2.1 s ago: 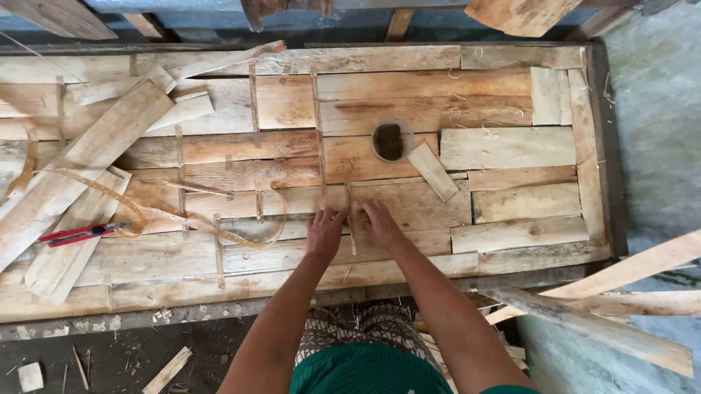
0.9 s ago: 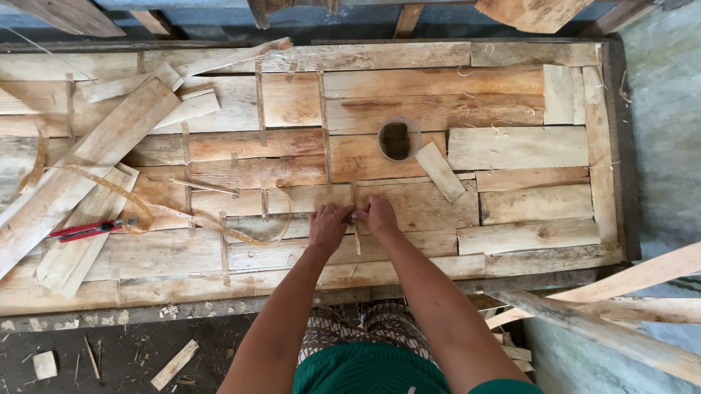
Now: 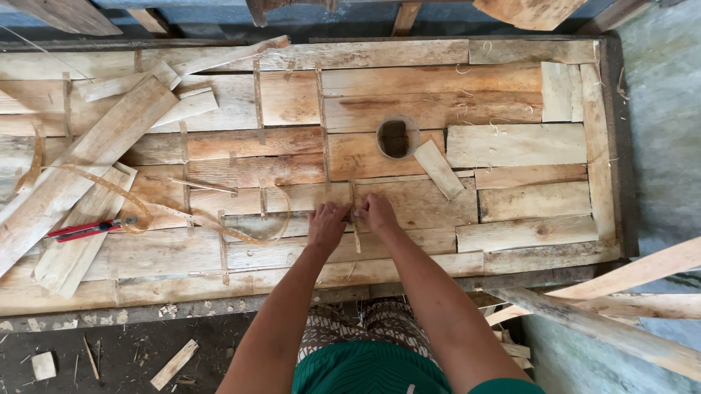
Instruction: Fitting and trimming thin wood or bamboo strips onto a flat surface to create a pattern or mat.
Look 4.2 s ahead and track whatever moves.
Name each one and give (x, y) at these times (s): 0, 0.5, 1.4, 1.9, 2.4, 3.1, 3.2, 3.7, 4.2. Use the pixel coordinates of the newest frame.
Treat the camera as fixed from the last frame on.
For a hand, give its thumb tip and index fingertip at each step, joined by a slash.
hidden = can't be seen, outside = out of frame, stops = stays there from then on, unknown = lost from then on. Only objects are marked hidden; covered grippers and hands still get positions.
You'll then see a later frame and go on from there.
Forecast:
right hand: (355, 213)/(366, 209) (353, 219)/(367, 209) (354, 214)/(367, 208) (355, 225)/(367, 207) (353, 225)/(365, 202) (355, 229)/(366, 205) stops

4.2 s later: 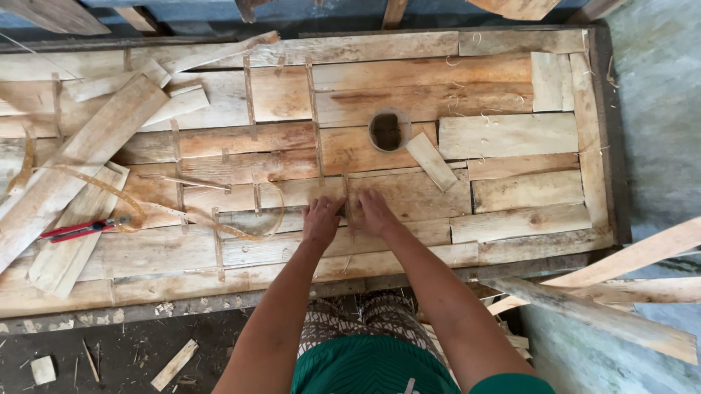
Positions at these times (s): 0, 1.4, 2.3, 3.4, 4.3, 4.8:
right hand: (350, 229)/(357, 197) (352, 240)/(357, 209) (348, 207)/(361, 203) (340, 184)/(365, 190) (337, 174)/(358, 191) (338, 166)/(357, 188)

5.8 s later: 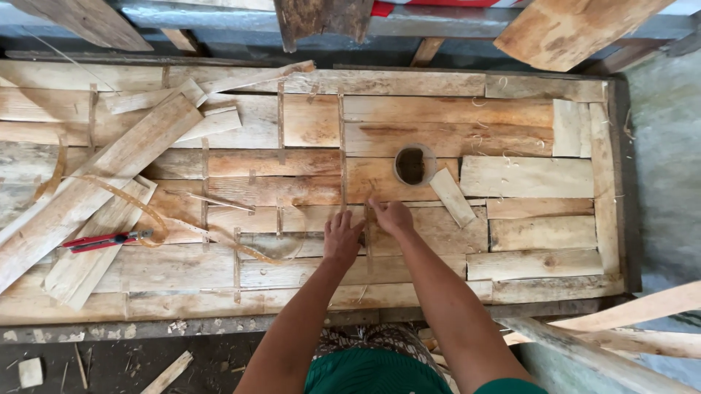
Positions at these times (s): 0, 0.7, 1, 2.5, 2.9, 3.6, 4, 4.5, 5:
left hand: (359, 246)/(364, 220) (358, 247)/(358, 226) (360, 253)/(361, 233) (362, 279)/(362, 236) (363, 280)/(362, 235) (368, 279)/(365, 238) (372, 279)/(364, 239) stops
right hand: (369, 199)/(378, 213) (367, 244)/(388, 239) (368, 245)/(386, 236) (379, 276)/(386, 243) (377, 281)/(385, 243) (406, 285)/(412, 269) (403, 309)/(407, 282) (405, 309)/(407, 284) (411, 302)/(408, 286)

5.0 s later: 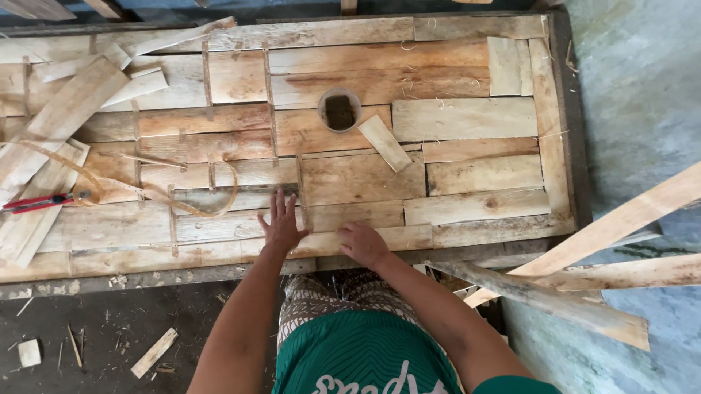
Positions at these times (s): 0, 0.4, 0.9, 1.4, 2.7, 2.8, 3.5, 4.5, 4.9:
left hand: (311, 234)/(293, 195) (311, 230)/(299, 194) (310, 232)/(298, 194) (309, 232)/(295, 195) (351, 241)/(353, 228) stops
right hand: (341, 249)/(339, 234) (370, 221)/(371, 208) (400, 212)/(409, 194) (401, 211)/(416, 196) (403, 200)/(409, 201) stops

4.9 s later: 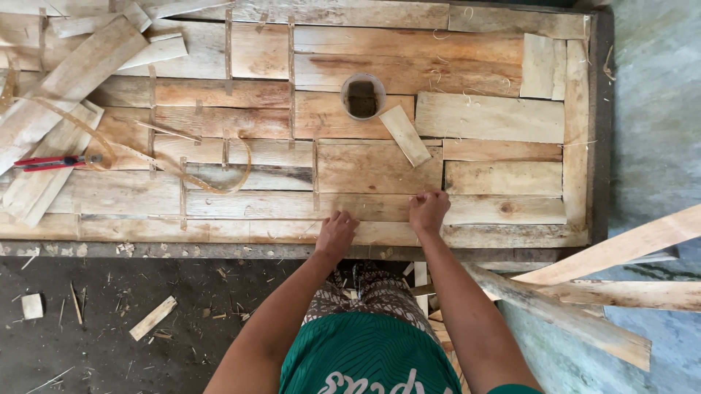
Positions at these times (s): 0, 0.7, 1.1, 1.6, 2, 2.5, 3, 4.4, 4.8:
red utility knife: (56, 163) (56, 163) (56, 163) (56, 163) (56, 163) (56, 163) (43, 165) (164, 157) (240, 177)
long curled brown tape strip: (151, 160) (151, 160) (151, 160) (151, 160) (151, 160) (151, 160) (117, 165) (174, 128) (187, 142)
left hand: (353, 234)/(358, 223) (351, 233)/(355, 221) (352, 227)/(355, 218) (356, 219)/(358, 218) (324, 216)/(317, 216) (166, 194)/(168, 191) (57, 185)/(51, 160) (161, 173)/(159, 154) (239, 194)/(240, 178)
right hand: (411, 198)/(419, 198) (410, 198)/(422, 193) (402, 205)/(408, 194) (391, 210)/(393, 207) (332, 204)/(335, 202) (194, 199)/(191, 188) (98, 174)/(92, 152) (230, 137)/(246, 123) (240, 189)/(244, 192)

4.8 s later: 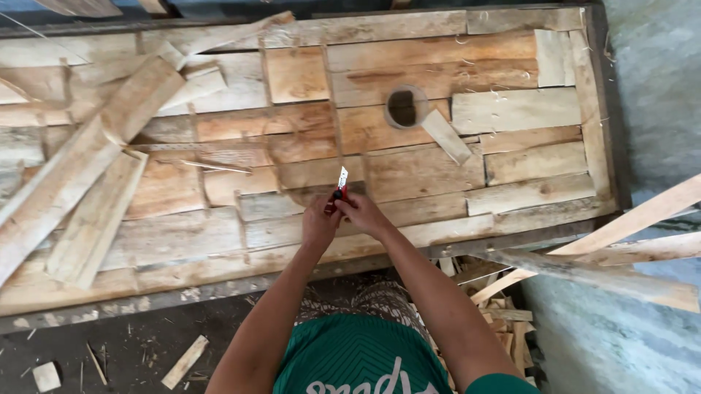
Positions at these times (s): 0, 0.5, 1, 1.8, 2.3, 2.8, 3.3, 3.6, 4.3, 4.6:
red utility knife: (337, 193) (410, 205) (399, 217) (382, 217) (353, 226) (318, 236) stops
left hand: (343, 208)/(340, 193) (358, 237)/(360, 228) (368, 239)/(359, 228) (360, 239)/(359, 229) (310, 228)/(308, 224) (286, 232)/(287, 225) (286, 237)/(284, 223) stops
right hand: (337, 203)/(336, 206) (413, 212)/(411, 211) (404, 226)/(396, 214) (390, 224)/(383, 211) (362, 233)/(352, 219) (331, 241)/(316, 230) (322, 243)/(307, 234) (327, 241)/(308, 234) (335, 236)/(311, 232) (333, 236)/(314, 233)

